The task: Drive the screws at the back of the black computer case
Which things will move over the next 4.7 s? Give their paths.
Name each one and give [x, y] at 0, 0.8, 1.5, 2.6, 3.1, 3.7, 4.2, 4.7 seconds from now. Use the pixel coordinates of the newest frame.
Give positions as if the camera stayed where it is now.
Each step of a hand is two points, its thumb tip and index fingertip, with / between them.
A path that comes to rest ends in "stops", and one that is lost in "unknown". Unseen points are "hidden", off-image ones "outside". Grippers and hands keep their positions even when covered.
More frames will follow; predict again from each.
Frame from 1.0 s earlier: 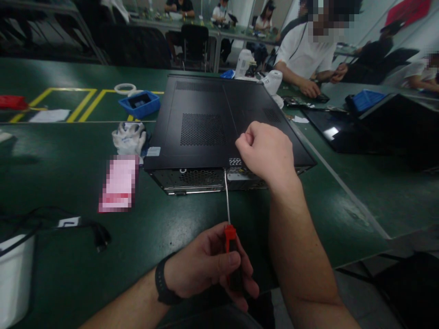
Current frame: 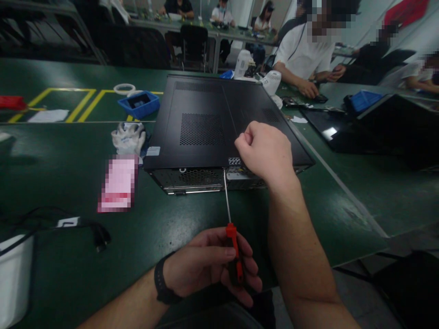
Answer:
left hand: [236, 250]/[249, 251] [238, 255]/[242, 256] [235, 252]/[243, 252] [233, 244]/[245, 249] [234, 249]/[242, 251] stops

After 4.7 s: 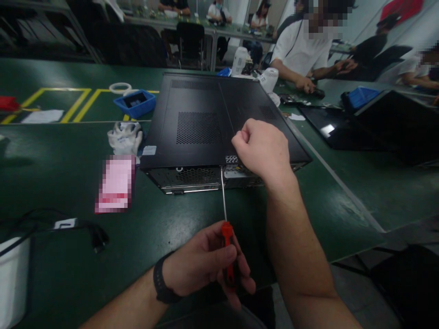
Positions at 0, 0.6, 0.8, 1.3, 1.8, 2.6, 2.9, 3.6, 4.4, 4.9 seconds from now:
red and black screwdriver: [227, 229] [226, 230] [230, 230] [228, 229] [227, 229] [229, 230] [229, 230] [229, 230] [237, 231] [242, 230]
left hand: [231, 248]/[239, 249] [229, 247]/[237, 248] [232, 247]/[246, 249] [231, 247]/[238, 246] [230, 245]/[240, 248] [234, 250]/[242, 250] [233, 247]/[242, 250] [234, 241]/[240, 249] [189, 198]/[184, 181] [196, 169]/[184, 147]
right hand: [242, 134]/[242, 141] [242, 133]/[242, 141] [242, 133]/[241, 140] [242, 133]/[242, 141] [242, 133]/[242, 141] [241, 133]/[243, 142] [243, 134]/[246, 143] [250, 215]/[260, 212] [236, 259]/[236, 238] [243, 257]/[243, 238]

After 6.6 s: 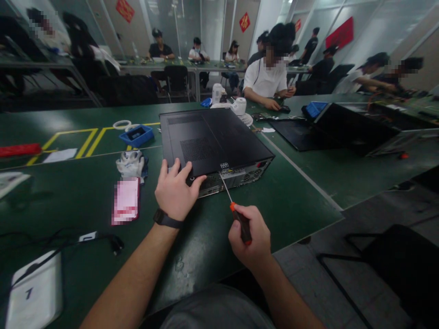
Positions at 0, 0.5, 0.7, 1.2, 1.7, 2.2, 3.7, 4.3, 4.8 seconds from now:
left hand: [203, 176]/[190, 163] [209, 175]/[204, 164] stops
right hand: [236, 222]/[235, 208] [242, 220]/[245, 213] [243, 223]/[246, 212] [243, 224]/[248, 215] [244, 224]/[247, 216] [246, 222]/[248, 213] [245, 222]/[247, 216] [247, 220]/[249, 213] [248, 221]/[249, 213]

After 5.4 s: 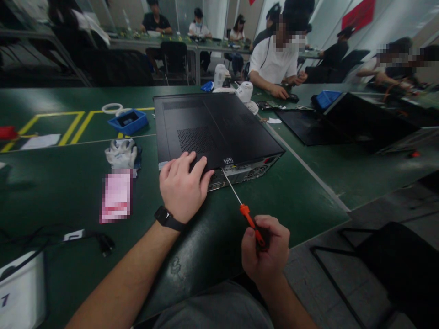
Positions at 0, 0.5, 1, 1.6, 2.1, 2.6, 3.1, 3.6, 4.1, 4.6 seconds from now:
red and black screwdriver: [244, 210] [244, 210] [245, 210] [245, 210] [244, 210] [244, 210] [243, 211] [240, 209] [230, 204] [230, 205]
left hand: [210, 172]/[206, 159] [210, 172]/[207, 159] [210, 172]/[207, 159] [210, 172]/[206, 159] [210, 172]/[206, 160] [211, 172]/[206, 160] [210, 171]/[206, 160] [206, 170]/[203, 159] [197, 166]/[195, 156] [197, 165]/[195, 156]
right hand: [249, 230]/[258, 221] [248, 228]/[256, 223] [252, 228]/[258, 220] [253, 228]/[259, 219] [249, 228]/[257, 222] [250, 226]/[254, 218] [244, 228]/[253, 221] [242, 226]/[248, 219] [233, 221]/[237, 214] [233, 221]/[238, 213]

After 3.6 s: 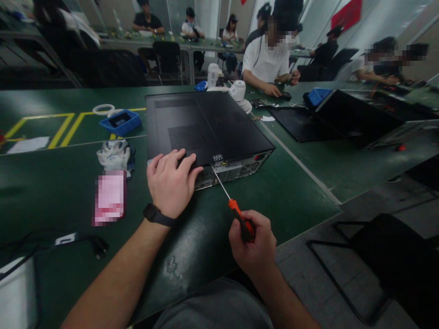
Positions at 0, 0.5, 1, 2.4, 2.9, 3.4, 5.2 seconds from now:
red and black screwdriver: [233, 205] [223, 200] [223, 201] [224, 200] [226, 193] [223, 200] [224, 200]
left hand: [199, 168]/[195, 157] [190, 164]/[188, 154] stops
right hand: [235, 221]/[241, 214] [227, 217]/[230, 209] [227, 216]/[231, 208] [228, 219]/[235, 211] [235, 209]/[240, 203] [230, 221]/[233, 212] [229, 221]/[236, 211]

